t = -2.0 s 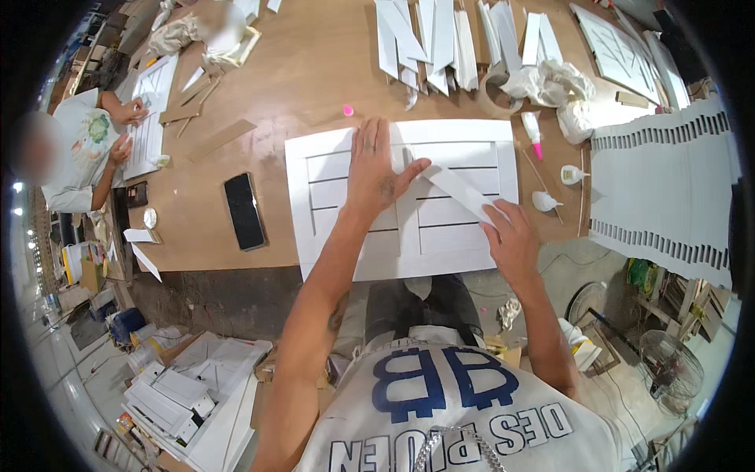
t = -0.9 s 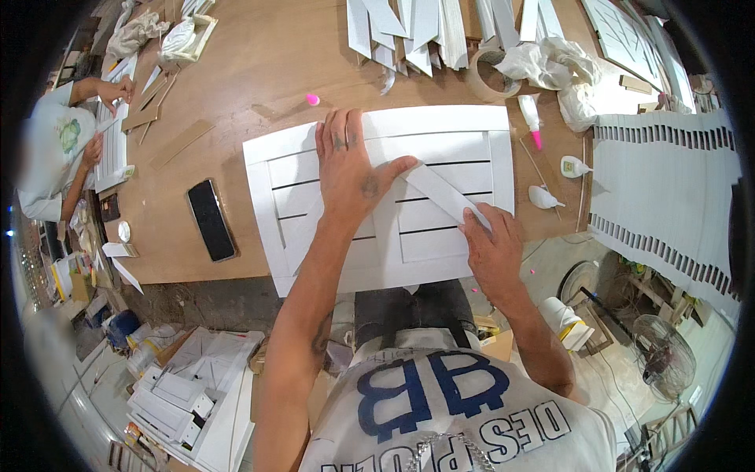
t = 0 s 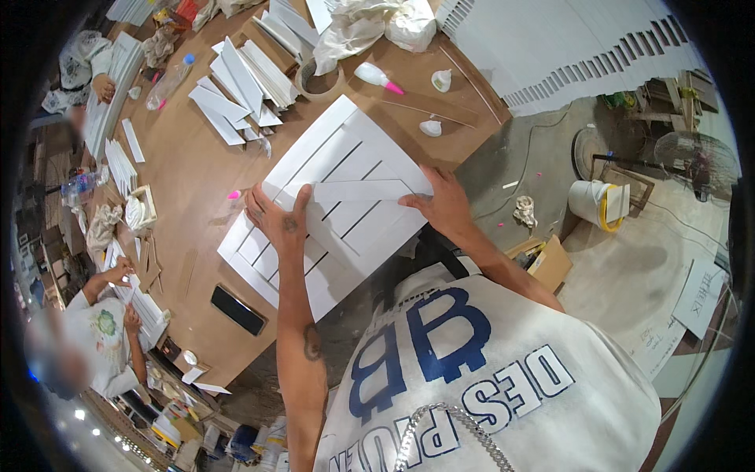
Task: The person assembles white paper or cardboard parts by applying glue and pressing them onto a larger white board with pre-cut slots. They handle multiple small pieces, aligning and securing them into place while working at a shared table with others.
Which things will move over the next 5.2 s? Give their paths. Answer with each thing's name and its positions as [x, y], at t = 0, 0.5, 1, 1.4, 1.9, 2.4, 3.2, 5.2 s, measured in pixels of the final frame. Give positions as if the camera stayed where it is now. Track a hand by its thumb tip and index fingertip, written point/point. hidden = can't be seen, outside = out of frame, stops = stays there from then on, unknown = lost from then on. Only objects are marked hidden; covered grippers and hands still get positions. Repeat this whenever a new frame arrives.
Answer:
white cardboard strip: [357, 190] [359, 191] [357, 188] [357, 185] [366, 183] [363, 176] [361, 174] [354, 175]
left hand: [313, 189]/[259, 182] [312, 191]/[260, 185] [310, 188]/[257, 183] [315, 185]/[260, 181] [318, 181]/[267, 181] [318, 177]/[265, 174] [309, 171]/[258, 177] unknown
right hand: [401, 201]/[423, 163] [401, 201]/[424, 169] [405, 203]/[424, 175] [401, 189]/[429, 174] [412, 186]/[436, 167] [408, 179]/[429, 160] [405, 180]/[430, 162] [401, 191]/[421, 169]

